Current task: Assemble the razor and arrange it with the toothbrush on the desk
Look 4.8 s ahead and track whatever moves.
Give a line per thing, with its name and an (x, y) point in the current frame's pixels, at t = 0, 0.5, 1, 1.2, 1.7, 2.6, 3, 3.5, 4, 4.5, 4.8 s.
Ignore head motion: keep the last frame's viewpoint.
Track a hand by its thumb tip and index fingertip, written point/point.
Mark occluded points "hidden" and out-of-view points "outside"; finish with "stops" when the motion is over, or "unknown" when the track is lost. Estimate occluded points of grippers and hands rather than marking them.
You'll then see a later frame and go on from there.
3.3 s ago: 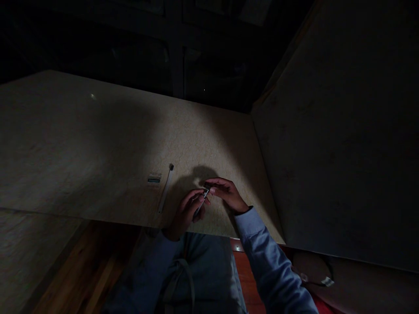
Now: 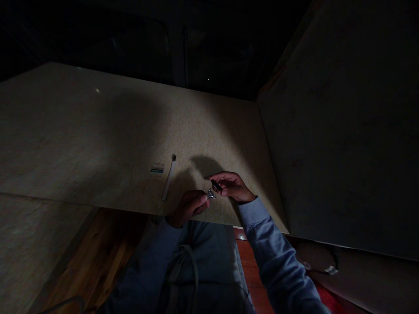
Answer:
silver and black razor handle: (206, 198) (206, 196) (205, 190) (206, 191) (204, 200) (213, 202) (205, 199) (205, 184) (203, 195) stops
dark razor blade cartridge: (217, 186) (217, 186) (218, 171) (222, 170) (229, 195) (235, 198) (233, 199) (233, 198) (231, 199) stops
left hand: (206, 195)/(207, 207) (205, 192)/(207, 205) (208, 192)/(211, 195) (208, 191)/(213, 193) (210, 192)/(213, 194) (222, 191)/(215, 196) (212, 188)/(207, 190) (206, 183)/(205, 184) (205, 181)/(204, 184) (171, 184)/(168, 182) (165, 187)/(168, 184)
right hand: (220, 196)/(211, 179) (220, 197)/(211, 179) (216, 180)/(217, 168) (217, 178)/(222, 167) (225, 202)/(231, 189) (231, 205)/(237, 193) (229, 206)/(235, 193) (228, 206)/(234, 193) (228, 206)/(232, 194) stops

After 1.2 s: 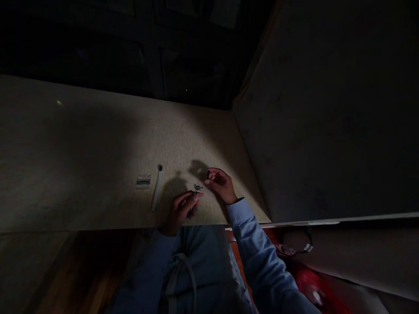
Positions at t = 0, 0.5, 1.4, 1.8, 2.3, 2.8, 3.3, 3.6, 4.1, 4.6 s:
silver and black razor handle: (195, 195) (194, 204) (203, 205) (195, 204) (193, 189) (193, 200) stops
dark razor blade cartridge: (208, 174) (217, 196) (222, 198) (221, 199) (220, 199) (219, 200) (217, 199) (217, 199) (217, 198) (208, 185)
white toothbrush with dark bristles: (156, 188) (156, 188) (156, 188) (156, 188) (156, 188) (156, 188) (156, 187) (156, 190) (163, 192) (173, 180)
left hand: (197, 195)/(202, 197) (198, 195)/(202, 198) (210, 193)/(204, 200) (200, 192)/(196, 195) (194, 189)/(193, 190) (193, 187)/(192, 190) (160, 194)/(156, 193) (154, 198)/(156, 195) (163, 204)/(161, 187) (172, 182)/(180, 182)
right hand: (205, 182)/(207, 171) (214, 203)/(217, 191) (219, 205)/(224, 193) (218, 206)/(222, 193) (217, 207)/(221, 194) (217, 206)/(220, 194) (215, 206)/(219, 194) (214, 206)/(218, 194) (215, 206)/(218, 194) (205, 193)/(207, 180)

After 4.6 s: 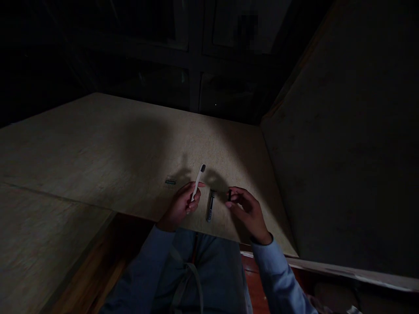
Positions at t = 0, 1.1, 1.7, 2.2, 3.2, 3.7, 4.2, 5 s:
dark razor blade cartridge: (229, 195) (221, 178) (221, 179) (221, 179) (218, 179) stops
white toothbrush with dark bristles: (197, 184) (209, 191) (207, 189) (206, 188) (206, 186) (210, 193) (206, 187) (207, 182)
left hand: (196, 185)/(202, 187) (207, 192)/(213, 197) (206, 190)/(209, 198) (205, 189)/(206, 199) (206, 187)/(206, 197) (208, 194)/(212, 201) (205, 188)/(208, 196) (217, 187)/(213, 186)
right hand: (226, 203)/(228, 190) (221, 182)/(216, 173) (225, 184)/(215, 174) (225, 186)/(215, 176) (220, 186)/(216, 175) (219, 186)/(217, 175) (221, 186)/(216, 175) (217, 184)/(215, 175)

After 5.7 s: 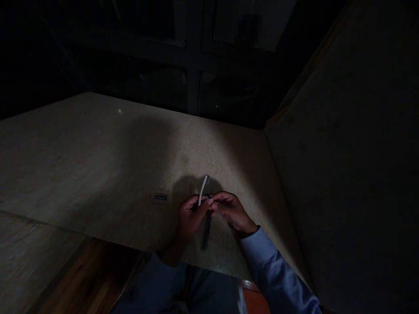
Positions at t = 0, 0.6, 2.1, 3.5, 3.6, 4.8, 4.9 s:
dark razor blade cartridge: (209, 199) (212, 207) (226, 194) (227, 198) stops
white toothbrush with dark bristles: (201, 195) (202, 197) (215, 208) (215, 210) (216, 211) (210, 205) (211, 205)
left hand: (214, 200)/(209, 202) (214, 207)/(207, 216) (212, 211)/(220, 207) (213, 212)/(219, 209) (214, 214)/(220, 210) (209, 207)/(216, 211) (210, 208)/(216, 211)
right hand: (212, 206)/(211, 202) (213, 222)/(207, 199) (223, 200)/(224, 188) (230, 205)/(223, 191) stops

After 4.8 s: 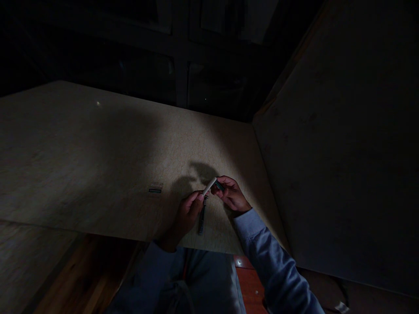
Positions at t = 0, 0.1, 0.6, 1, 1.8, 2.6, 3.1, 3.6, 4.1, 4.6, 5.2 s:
dark razor blade cartridge: (219, 186) (218, 186) (219, 186) (220, 184) (239, 210) (229, 216) (228, 218) (226, 220) (257, 225) (265, 218) (263, 219)
white toothbrush with dark bristles: (204, 194) (204, 194) (208, 198) (201, 190) (193, 189) (193, 190) (198, 191) (200, 198) (237, 216) (243, 219) (246, 221)
left hand: (203, 195)/(209, 199) (204, 196)/(209, 199) (206, 199)/(212, 201) (199, 192)/(205, 195) (193, 189)/(199, 192) (193, 190)/(194, 193) (202, 196)/(198, 192) (207, 202)/(204, 201) (249, 211)/(244, 216) (251, 212)/(247, 208) (255, 219)/(253, 206)
right hand: (224, 193)/(216, 182) (224, 193)/(217, 182) (222, 194)/(215, 182) (224, 190)/(216, 180) (236, 217)/(239, 204) (223, 225)/(229, 210) (222, 227)/(227, 212) (222, 229)/(225, 213) (254, 234)/(254, 219) (263, 226)/(258, 215) (265, 223)/(261, 216)

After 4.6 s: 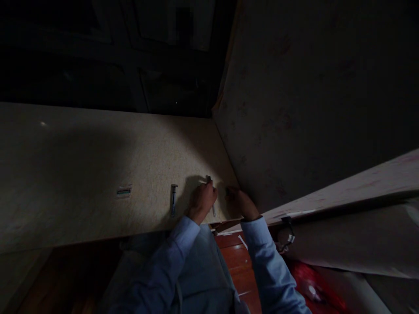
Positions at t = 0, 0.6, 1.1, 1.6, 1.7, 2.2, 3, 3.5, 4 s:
left hand: (215, 189)/(213, 188) (219, 194)/(217, 185) (221, 198)/(220, 197) (221, 199)/(221, 199) (220, 199)/(221, 199) (220, 199)/(222, 196) (161, 195)/(166, 192) (171, 200)/(167, 192) (172, 200)/(171, 193)
right hand: (228, 198)/(223, 191) (228, 195)/(225, 191) (230, 193)/(229, 192) (234, 191)/(232, 190) (234, 191)/(232, 189) (230, 195)/(228, 191) stops

